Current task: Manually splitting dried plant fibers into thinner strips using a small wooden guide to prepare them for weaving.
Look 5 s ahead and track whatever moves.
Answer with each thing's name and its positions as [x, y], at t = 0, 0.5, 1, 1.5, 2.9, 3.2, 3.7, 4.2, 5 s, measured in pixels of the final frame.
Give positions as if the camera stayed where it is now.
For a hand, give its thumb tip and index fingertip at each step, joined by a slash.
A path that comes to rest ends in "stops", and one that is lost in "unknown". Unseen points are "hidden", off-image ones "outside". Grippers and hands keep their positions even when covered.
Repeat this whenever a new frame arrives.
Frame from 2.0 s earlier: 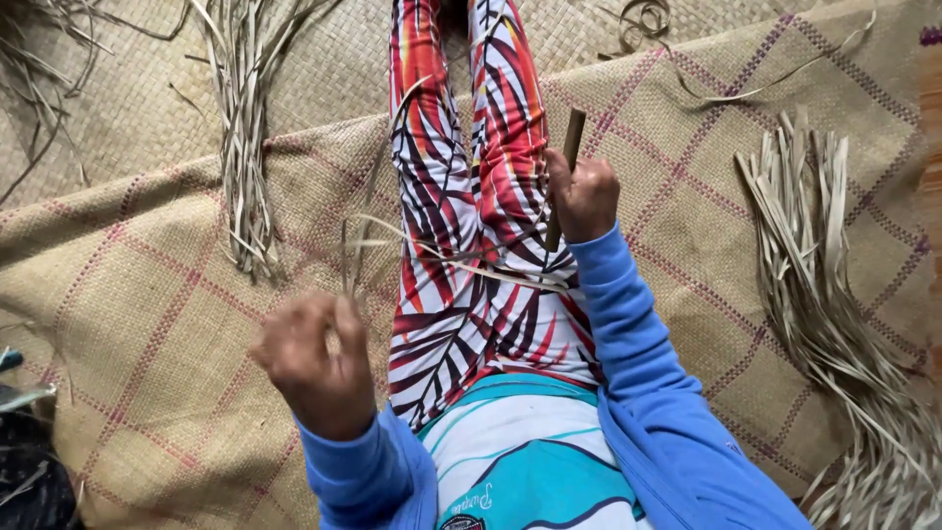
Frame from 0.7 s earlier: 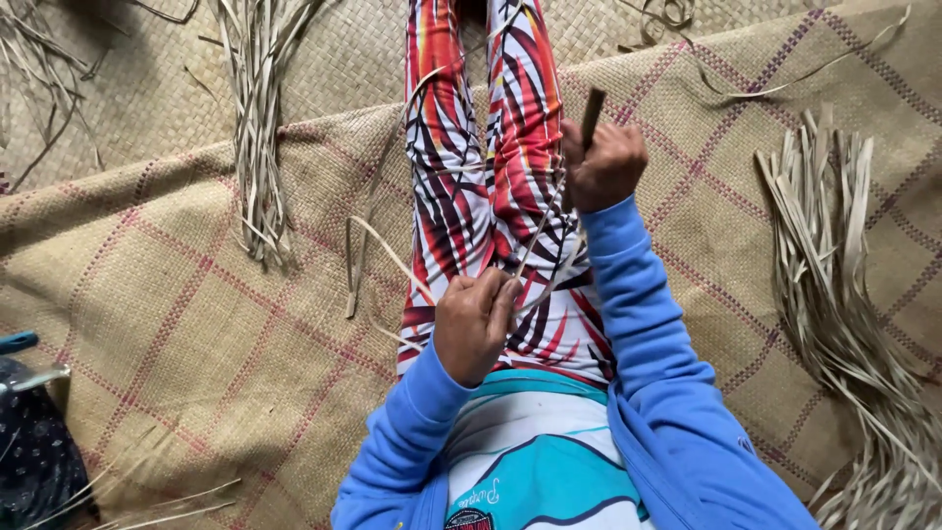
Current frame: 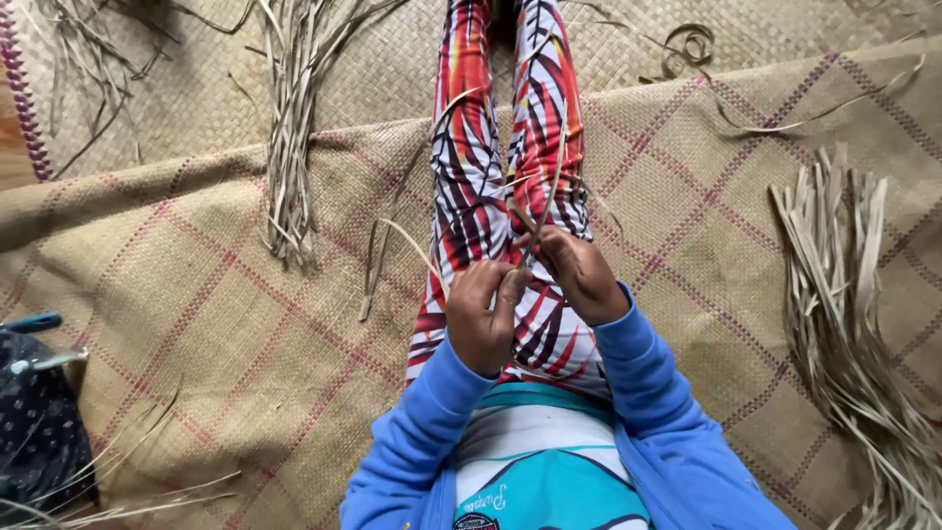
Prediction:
small flat wooden stick: [539, 241] [521, 256] [556, 187] [627, 131] [644, 115] [548, 213] [536, 243] [542, 247] [651, 172]
long dried fiber strip: [536, 238] [524, 237] [544, 235] [549, 258] [591, 268] [550, 208] [533, 258] [564, 227] [585, 233]
left hand: [519, 271]/[524, 285] [520, 274]/[518, 296] [525, 299]/[524, 319] [513, 324]/[518, 346] [546, 353]/[545, 367] [517, 296]/[526, 302] [531, 299]/[528, 310] [533, 289]/[535, 304] [529, 296]/[529, 308]
right hand: [545, 231]/[520, 254] [521, 255]/[524, 278] [567, 166]/[565, 211] [645, 114]/[613, 146] [634, 86]/[624, 123] [561, 206]/[528, 207] [552, 239]/[535, 252] [547, 232]/[542, 255] [668, 161]/[631, 191]

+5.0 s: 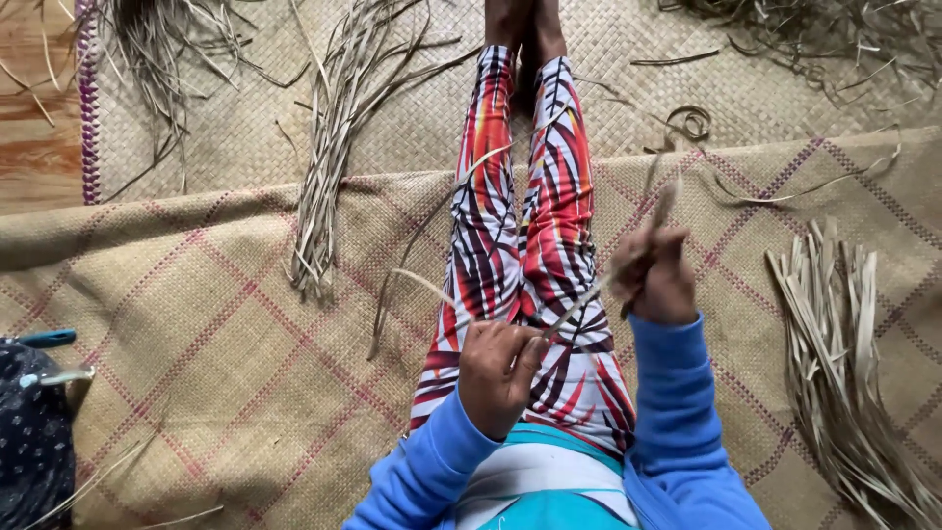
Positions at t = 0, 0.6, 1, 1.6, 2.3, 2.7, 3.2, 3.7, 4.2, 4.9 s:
small flat wooden stick: [648, 247] [549, 316] [597, 270] [582, 270] [680, 230] [551, 290] [625, 243] [615, 323] [539, 309] [526, 305]
long dried fiber strip: [592, 291] [568, 279] [602, 273] [639, 244] [609, 260] [578, 262] [590, 266] [564, 259] [540, 262] [557, 250]
left hand: [542, 336]/[541, 351] [544, 326]/[542, 340] [543, 338]/[541, 346] [549, 339]/[548, 336] [519, 317]/[510, 317] [520, 320]/[515, 317] [509, 318]/[506, 312] [513, 315]/[494, 277] [523, 328]/[511, 289] [511, 333]/[509, 342]
right hand: [662, 238]/[630, 262] [552, 308]/[550, 321] [613, 265]/[575, 275] [590, 268]/[582, 290] [689, 224]/[656, 239] [551, 294]/[541, 299] [621, 247]/[607, 252] [586, 324]/[549, 305] [521, 300]/[541, 311] [502, 302]/[528, 310]

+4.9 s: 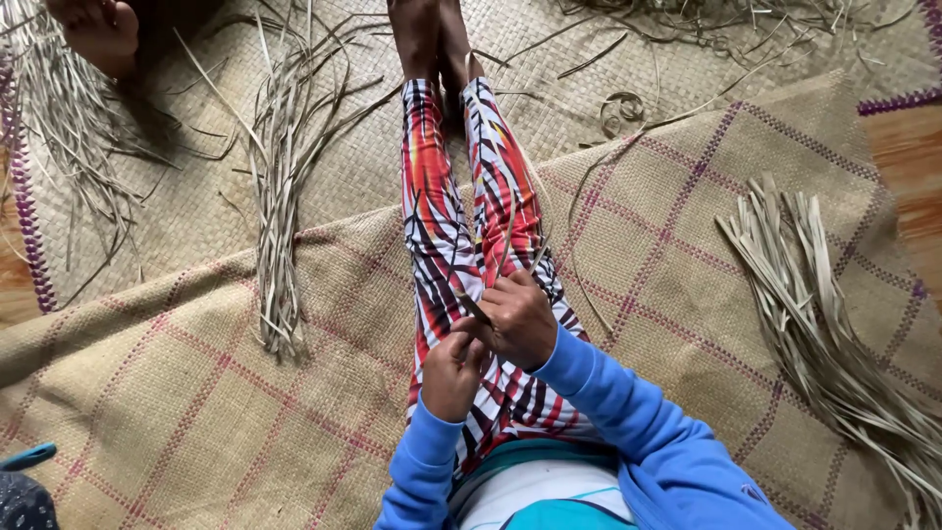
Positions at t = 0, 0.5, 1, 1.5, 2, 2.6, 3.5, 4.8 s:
small flat wooden stick: [483, 317] [495, 296] [493, 303] [503, 312] [511, 259] [489, 309] [507, 258] [499, 291]
long dried fiber strip: [503, 258] [486, 269] [479, 274] [482, 289] [518, 328] [481, 331] [504, 338] [501, 346]
left hand: [480, 347]/[480, 356] [489, 333]/[493, 344] [487, 341]/[499, 346] [503, 339]/[496, 361] [559, 476]/[535, 490] [484, 344]/[482, 343] [506, 521]/[478, 528] [513, 374]/[511, 393]
right hand: [457, 318]/[488, 321] [468, 299]/[497, 309] [462, 304]/[494, 318] [472, 301]/[492, 323] [493, 241]/[505, 272] [466, 310]/[492, 321] [488, 238]/[508, 270] [479, 276]/[498, 311]

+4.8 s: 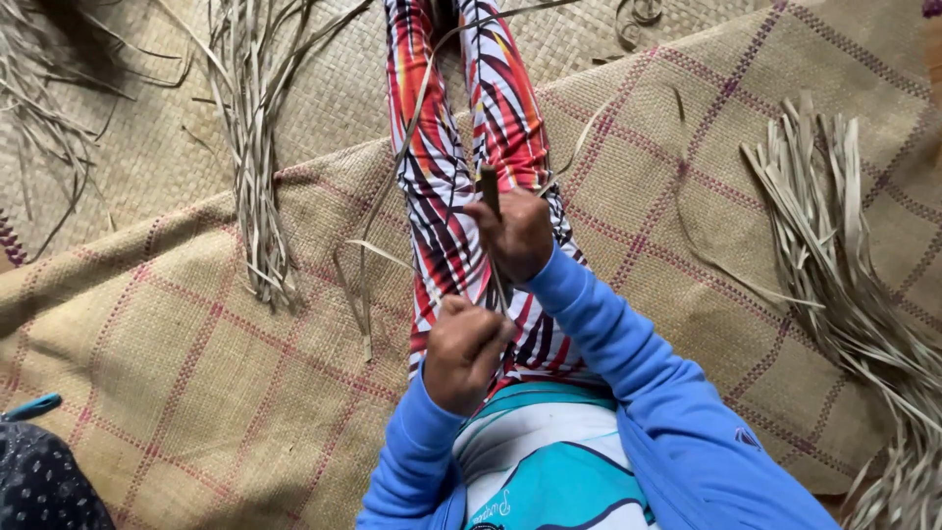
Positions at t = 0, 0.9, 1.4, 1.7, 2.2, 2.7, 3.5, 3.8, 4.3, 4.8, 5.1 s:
small flat wooden stick: [493, 221] [487, 217] [482, 259] [485, 250] [466, 199] [508, 135] [460, 236] [470, 244] [474, 250] [522, 168] [492, 206]
long dried fiber strip: [497, 287] [494, 289] [481, 307] [484, 294] [473, 298] [480, 295] [495, 303] [492, 309] [494, 312] [524, 313] [552, 287]
left hand: [513, 325]/[510, 343] [490, 307]/[476, 272] [471, 279]/[484, 287] [481, 264]/[488, 268] [472, 257]/[477, 263] [453, 369]/[450, 373] [465, 279]/[472, 269] [461, 260]/[483, 264] [476, 275]/[483, 272] [517, 352]/[526, 363] [467, 260]/[484, 254]
right hand: [470, 205]/[492, 242] [464, 213]/[508, 233] [456, 278]/[476, 273] [447, 265]/[475, 264] [444, 194]/[461, 227] [484, 105]/[503, 155] [440, 237]/[474, 247] [448, 247]/[477, 253] [447, 255]/[478, 260] [501, 148]/[516, 187] [476, 206]/[515, 224]

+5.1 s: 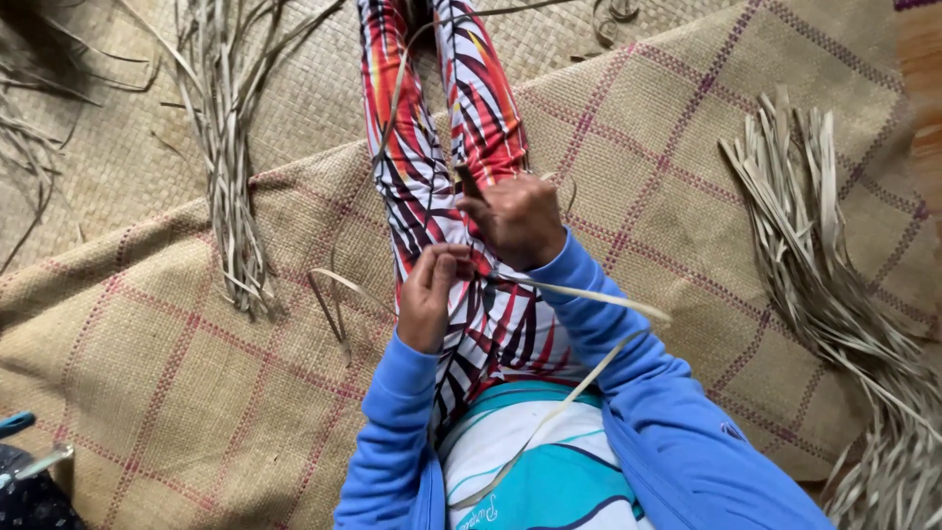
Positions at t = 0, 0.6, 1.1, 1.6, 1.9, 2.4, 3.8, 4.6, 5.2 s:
small flat wooden stick: [477, 203] [447, 235] [517, 159] [481, 260] [495, 260] [493, 176] [501, 261] [516, 136] [458, 241]
long dried fiber strip: [537, 284] [537, 278] [523, 292] [497, 336] [499, 340] [485, 282] [487, 317] [543, 289] [472, 233]
left hand: [452, 258]/[470, 252] [462, 279]/[459, 274] [530, 352]/[526, 360] [469, 278]/[491, 286] [478, 275]/[490, 288] [485, 291]/[487, 301] [482, 277]/[487, 283] [528, 381]/[523, 379] [452, 256]/[453, 258]
right hand: [460, 203]/[500, 221] [429, 236]/[462, 242] [491, 143]/[517, 182] [449, 271]/[475, 254] [470, 286]/[489, 265] [466, 180]/[479, 181] [490, 295]/[458, 281] [516, 100]/[503, 147] [452, 250]/[464, 257]

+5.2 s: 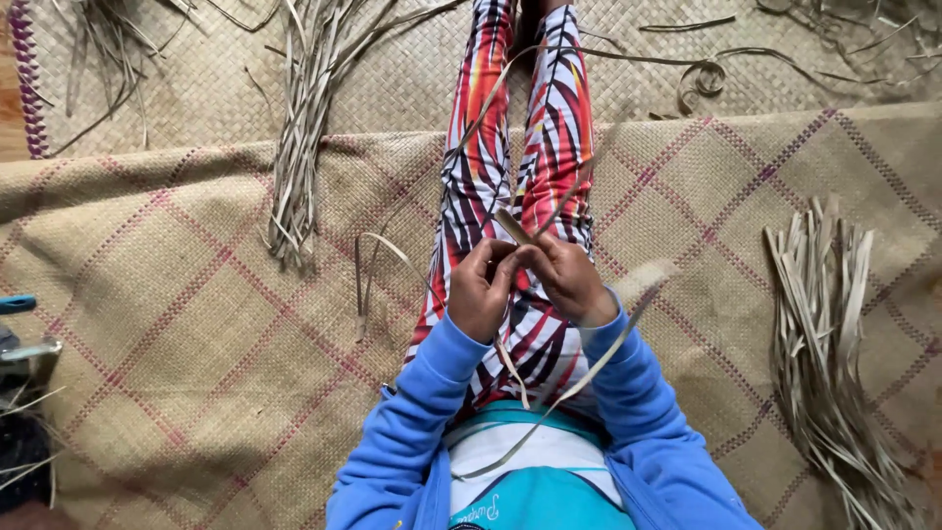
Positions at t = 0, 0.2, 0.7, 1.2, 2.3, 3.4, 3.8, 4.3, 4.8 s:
small flat wooden stick: [524, 240] [514, 246] [507, 328] [541, 255] [541, 253] [537, 305] [577, 240] [623, 291] [528, 258]
long dried fiber strip: [542, 236] [526, 283] [511, 291] [523, 300] [571, 247] [561, 290] [544, 302] [567, 290] [554, 259]
left hand: [518, 252]/[518, 254] [514, 254]/[518, 256] [503, 227]/[509, 227] [500, 251]/[498, 244] [545, 262]/[540, 266] [502, 251]/[501, 250] [526, 260]/[527, 262] [515, 281]/[515, 282] [528, 277]/[530, 275]
right hand: [519, 247]/[523, 257] [511, 256]/[528, 274] [499, 351]/[520, 351] [524, 270]/[544, 274] [536, 264]/[549, 270] [542, 314]/[551, 343] [553, 266]/[562, 250] [629, 278]/[615, 317] [527, 270]/[531, 289]

